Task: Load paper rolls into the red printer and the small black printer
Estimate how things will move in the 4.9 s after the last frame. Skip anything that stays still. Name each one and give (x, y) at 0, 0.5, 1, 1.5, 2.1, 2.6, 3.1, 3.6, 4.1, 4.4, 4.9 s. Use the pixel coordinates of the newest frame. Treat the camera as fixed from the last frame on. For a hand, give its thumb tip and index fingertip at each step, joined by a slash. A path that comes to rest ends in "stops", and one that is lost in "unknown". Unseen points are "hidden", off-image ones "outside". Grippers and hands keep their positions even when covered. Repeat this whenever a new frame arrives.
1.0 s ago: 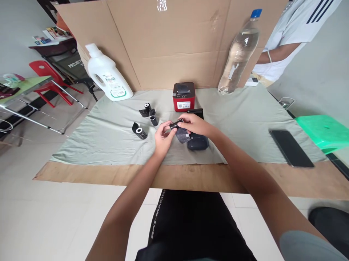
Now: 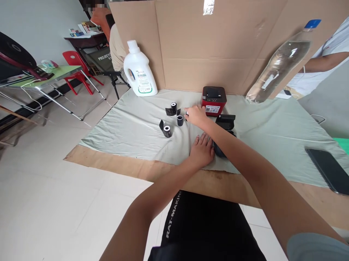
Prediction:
small black printer: (224, 136) (224, 136) (224, 136) (224, 136) (224, 136) (224, 136) (224, 136) (229, 143) (229, 142) (229, 142) (228, 146)
black paper roll: (167, 131) (170, 134) (223, 128) (236, 130) (234, 123) (225, 134) (226, 135) (227, 137) hidden hidden hidden
left hand: (213, 148)/(211, 139) (214, 153)/(215, 140) (212, 148)/(212, 139) (216, 146)/(219, 129) (228, 152)/(226, 151) (232, 169)/(229, 164) (227, 163)/(231, 163) (226, 161)/(225, 162) (229, 162)/(230, 162) (224, 160)/(227, 162) (213, 149)/(218, 148)
right hand: (186, 115)/(185, 113) (169, 139)/(168, 137) (223, 127)/(212, 125) (239, 130)/(229, 131) (236, 125)/(228, 125) (226, 135)/(219, 133) (227, 138)/(222, 136) (236, 120)/(227, 121) (233, 140)/(227, 134) (231, 138)/(225, 133) (230, 142)/(228, 138)

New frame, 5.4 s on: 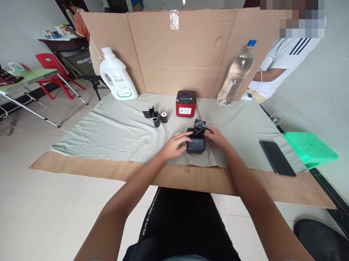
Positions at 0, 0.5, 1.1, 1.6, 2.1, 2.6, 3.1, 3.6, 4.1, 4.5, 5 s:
small black printer: (196, 141) (197, 141) (202, 127) (206, 105) (209, 107) stops
red printer with black lid: (186, 104) (186, 104) (186, 104) (186, 104) (186, 103) (189, 124) (190, 132) (189, 133) stops
left hand: (185, 145)/(191, 142) (188, 144)/(195, 139) (188, 147)/(189, 138) (191, 155)/(195, 144) (180, 105)/(180, 95) (178, 141)/(175, 124) (174, 144)/(179, 133) (173, 144)/(179, 132) (185, 138)/(187, 132) (183, 142)/(188, 138) (182, 141)/(187, 139)
right hand: (202, 133)/(199, 130) (201, 142)/(197, 128) (197, 136)/(217, 118) (201, 112)/(219, 101) (185, 111)/(195, 96) (188, 138)/(200, 119) (188, 146)/(204, 126) (197, 141)/(198, 130) (200, 131)/(200, 117) (200, 109)/(199, 100) unknown

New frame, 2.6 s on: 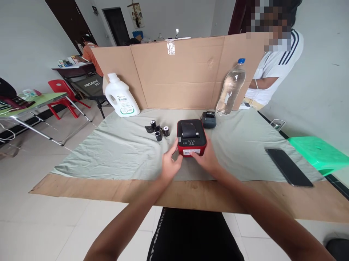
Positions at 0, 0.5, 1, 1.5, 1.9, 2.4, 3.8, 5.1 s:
red printer with black lid: (191, 138) (193, 145) (192, 146) stops
black paper roll: hidden hidden hidden hidden (192, 146) hidden (183, 131) (143, 137)
left hand: (181, 155)/(177, 138) (178, 159)/(182, 147) (176, 159)/(182, 146) (189, 152)/(190, 146) (187, 156)/(191, 152) (185, 156)/(191, 153) (183, 134)/(180, 127) (154, 125)/(153, 121)
right hand: (191, 151)/(202, 132) (192, 160)/(206, 139) (201, 154)/(201, 143) (203, 144)/(201, 130) (201, 122)/(199, 114) unknown

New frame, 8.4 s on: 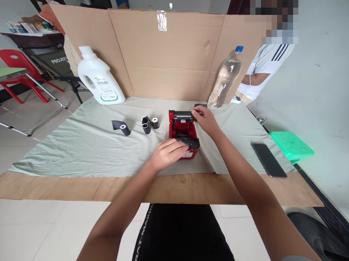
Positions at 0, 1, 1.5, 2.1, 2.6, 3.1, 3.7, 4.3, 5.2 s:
small black printer: (200, 107) (200, 107) (200, 107) (202, 111) (197, 125) (186, 148) stops
red printer with black lid: (184, 141) (183, 139) (179, 102) (177, 105) stops
right hand: (193, 111)/(192, 114) (192, 139)/(193, 126) (176, 110)/(184, 95) (189, 109)/(201, 99) (191, 133)/(209, 114) (178, 158)/(197, 135) stops

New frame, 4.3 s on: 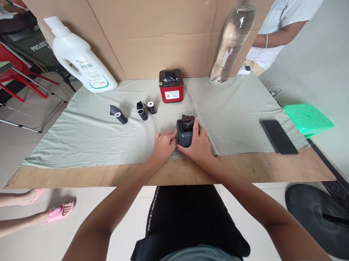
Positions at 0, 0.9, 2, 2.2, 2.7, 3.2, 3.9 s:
black paper roll: hidden hidden (186, 126) (187, 125) (185, 125) (184, 126) (176, 119)
left hand: (172, 139)/(180, 133) (171, 123)/(177, 113) (176, 129)/(181, 137) (173, 122)/(177, 123) (176, 122)/(177, 122) (175, 124)/(178, 124) (170, 120)/(169, 117)
right hand: (178, 144)/(197, 118) (178, 145)/(196, 119) (193, 127)/(189, 124) (194, 118)/(190, 121) (191, 123)/(188, 121) (191, 124)/(188, 123) (175, 119)/(177, 117)

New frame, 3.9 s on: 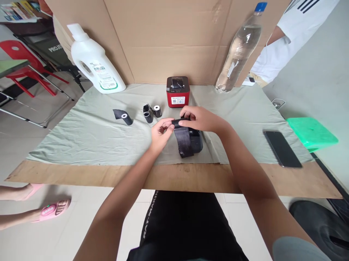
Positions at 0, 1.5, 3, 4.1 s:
black paper roll: (181, 124) (174, 118) hidden (136, 117)
black paper roll: (127, 119) (127, 119) (118, 115) (197, 132)
left hand: (175, 124)/(175, 121) (174, 124)/(170, 116) unknown
right hand: (180, 123)/(183, 122) (175, 117)/(173, 114) (120, 118)/(127, 115) (195, 137)/(196, 129)

